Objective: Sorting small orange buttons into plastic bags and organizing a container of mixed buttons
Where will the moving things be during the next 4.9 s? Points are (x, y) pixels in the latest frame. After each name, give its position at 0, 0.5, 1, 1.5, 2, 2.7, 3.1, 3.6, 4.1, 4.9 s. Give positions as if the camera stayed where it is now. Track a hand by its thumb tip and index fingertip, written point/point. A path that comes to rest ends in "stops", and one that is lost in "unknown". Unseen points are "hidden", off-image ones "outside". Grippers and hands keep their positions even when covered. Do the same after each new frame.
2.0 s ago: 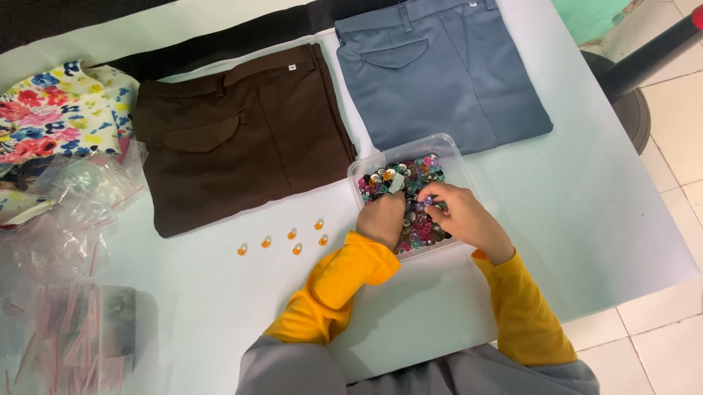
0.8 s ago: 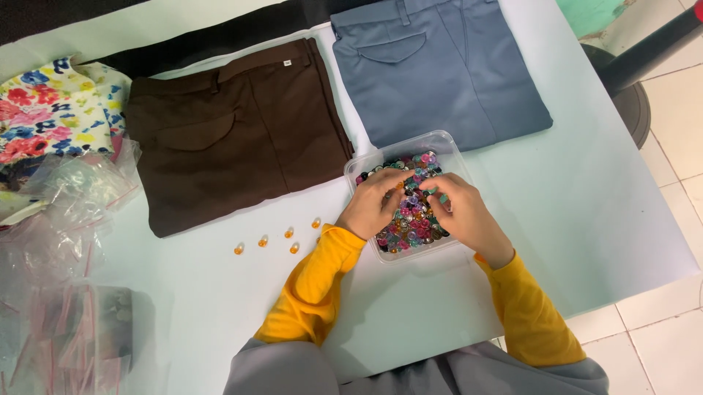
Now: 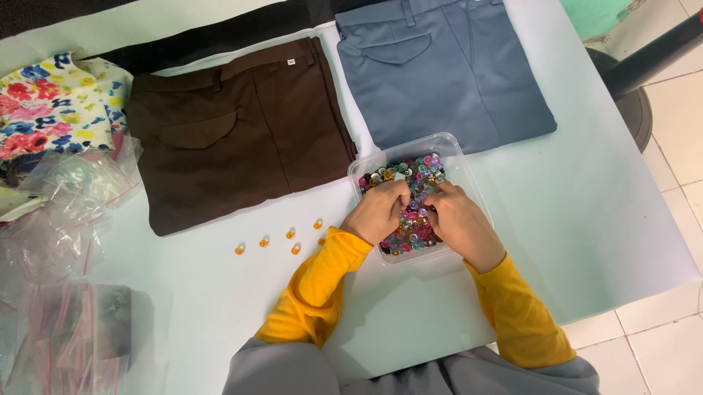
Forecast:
small orange button: hidden hidden hidden hidden hidden (408, 196) (283, 247) hidden hidden hidden
small orange button: hidden hidden hidden hidden hidden (422, 199) (347, 234) (277, 252) (268, 254) (272, 256)
left hand: (397, 195)/(402, 207) (399, 196)/(407, 198) (394, 190)/(408, 168) (413, 199)/(422, 188) (413, 202)/(415, 196) (413, 204)/(411, 186) (280, 255)/(283, 249) (245, 277)/(247, 269) (249, 271)/(248, 263) (241, 274)/(238, 267)
right hand: (430, 215)/(426, 206) (437, 214)/(436, 206) (432, 196)/(433, 190) (425, 203)/(419, 195) (424, 207)/(420, 190) (423, 206)/(418, 197) (345, 246)/(332, 243) (270, 261)/(264, 261) (261, 268)/(252, 265) (256, 272)/(248, 262)

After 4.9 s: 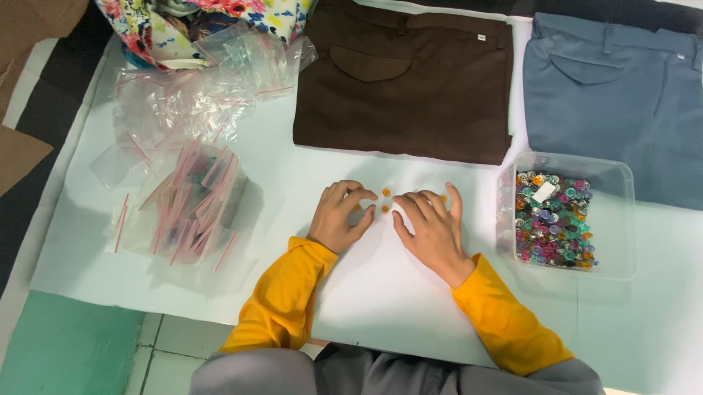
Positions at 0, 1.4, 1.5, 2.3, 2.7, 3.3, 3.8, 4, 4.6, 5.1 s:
left hand: (372, 208)/(374, 200) (515, 189)/(518, 197) (522, 197)/(522, 197) (519, 217)/(515, 214) (519, 208)/(525, 207) (518, 227)/(521, 221) (520, 229)/(525, 213) (517, 215)/(527, 206) (512, 228)/(516, 225) (524, 216)/(528, 211)
right hand: (395, 211)/(395, 199) (551, 211)/(546, 203) (556, 212)/(554, 203) (569, 230)/(560, 221) (560, 220)/(551, 212) (544, 236)/(543, 234) (539, 231)/(544, 230) (557, 221)/(554, 219) (542, 234)/(543, 232) (552, 231)/(549, 230)

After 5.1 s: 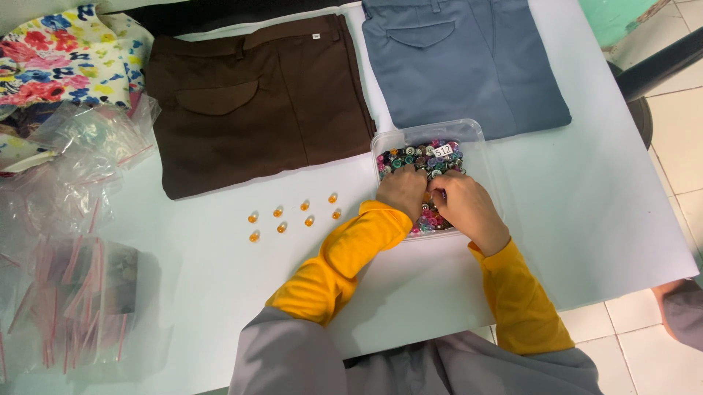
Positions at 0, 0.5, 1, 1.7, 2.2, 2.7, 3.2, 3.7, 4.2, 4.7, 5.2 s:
small clear zip bag: hidden hidden hidden hidden hidden hidden hidden (118, 123) (124, 119) (150, 177) (247, 202)
small orange button: hidden hidden hidden (230, 236) (242, 235) (239, 238) (246, 236) (253, 234) (260, 233) stops
small orange button: hidden hidden hidden (258, 243) (238, 235) (220, 228) stops
left hand: (414, 187)/(416, 181) (416, 196)/(419, 199) (431, 196)/(427, 186) (221, 249)/(217, 234) (231, 246)/(226, 238) (229, 250)/(221, 237) (229, 248)/(221, 236) (153, 188)/(132, 175) (156, 179)/(148, 170) (181, 188)/(153, 170) (248, 212)/(236, 201)
right hand: (434, 195)/(432, 195) (428, 204)/(432, 199) (437, 173)/(446, 188) (262, 240)/(253, 237) (228, 232)/(225, 226) (235, 228)/(229, 220) (289, 228)/(285, 221) (158, 208)/(146, 188) (127, 140)/(137, 116) (161, 191)/(150, 181) (259, 198)/(256, 183)

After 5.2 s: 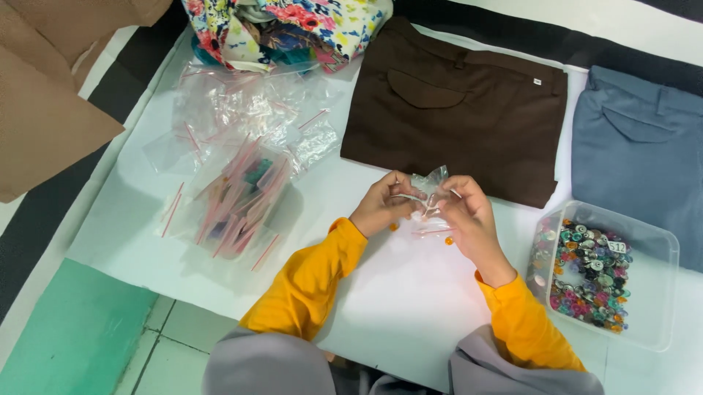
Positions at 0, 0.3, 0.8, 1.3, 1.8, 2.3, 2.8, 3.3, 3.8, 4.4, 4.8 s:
small clear zip bag: (428, 200) (418, 182) (418, 195) (425, 198) (424, 204) (423, 207) (411, 202) (399, 196) (388, 191) (368, 178) (371, 183)
left hand: (416, 207)/(410, 191) (405, 191)/(394, 178) (395, 179)/(397, 170) (395, 177)/(400, 174) (435, 238)/(456, 211) (436, 228)/(441, 200) (430, 227)/(439, 210) (427, 224)/(439, 209) (404, 196)/(400, 173) (380, 169)/(375, 141) (360, 166)/(393, 154)
right hand: (443, 202)/(448, 188) (436, 212)/(438, 199) (438, 215)/(438, 215) (450, 210)/(452, 213) (442, 218)/(448, 223) (440, 233)/(449, 222) (428, 223)/(440, 222) (425, 226)/(430, 224) (419, 232)/(423, 217) (381, 230)/(373, 224) (395, 238)/(385, 226)

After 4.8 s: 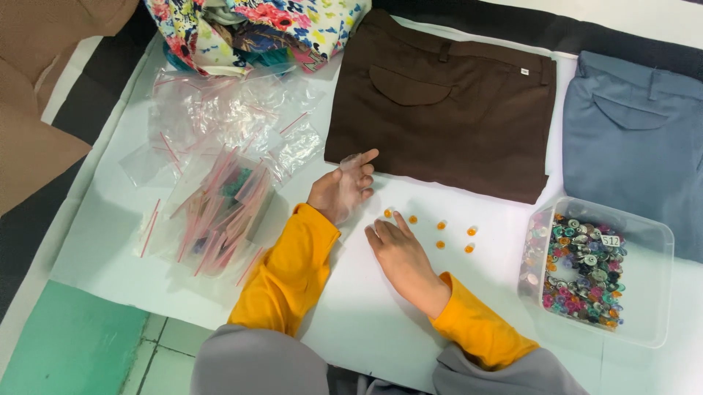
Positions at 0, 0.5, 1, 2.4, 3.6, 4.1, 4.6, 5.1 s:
small clear zip bag: (351, 187) (364, 205) (371, 226) (350, 166) (396, 221) (368, 177) (394, 203) (387, 202)
small orange button: (471, 232) (471, 232) (471, 232) (471, 232) (471, 232) (471, 232) (432, 190) hidden
small orange button: (469, 249) (469, 249) (469, 249) (469, 249) hidden hidden (435, 192) hidden
left hand: (339, 170)/(375, 154) (349, 193)/(404, 191) (374, 220)/(403, 228) (324, 154)/(362, 145) (386, 209)/(412, 210) (345, 163)/(376, 155) (388, 198)/(411, 190) (376, 185)/(406, 181)
right hand: (380, 241)/(369, 229) (403, 214)/(403, 201) (386, 220)/(382, 209) (400, 243)/(387, 239) (410, 206)/(403, 192) (411, 243)/(407, 228) (430, 196)/(431, 185) (437, 201)/(429, 188)

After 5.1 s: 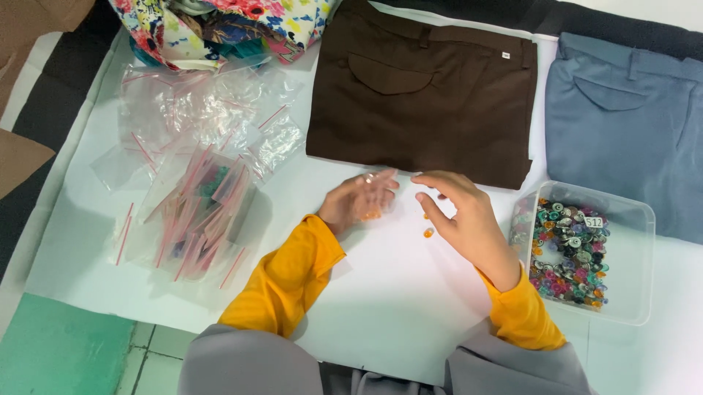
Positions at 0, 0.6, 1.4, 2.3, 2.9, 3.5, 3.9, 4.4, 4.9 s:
small clear zip bag: (373, 196) (383, 189) (435, 243) (453, 259) (432, 241) (425, 186) (427, 176) (449, 177) (444, 181)
left hand: (360, 179)/(391, 173) (367, 172)/(398, 173) (427, 231)/(463, 238) (433, 263)/(462, 253) (420, 223)/(456, 236) (408, 193)/(423, 171) (422, 192)/(420, 189) (426, 201)/(424, 184) (419, 201)/(421, 195)
right hand: (422, 194)/(414, 181) (428, 257)/(421, 251) (483, 263)/(481, 245) (471, 270)/(478, 270) (476, 265)/(488, 235) (440, 208)/(436, 206) (437, 197)/(435, 185) (452, 195)/(446, 195) (447, 202)/(445, 196)

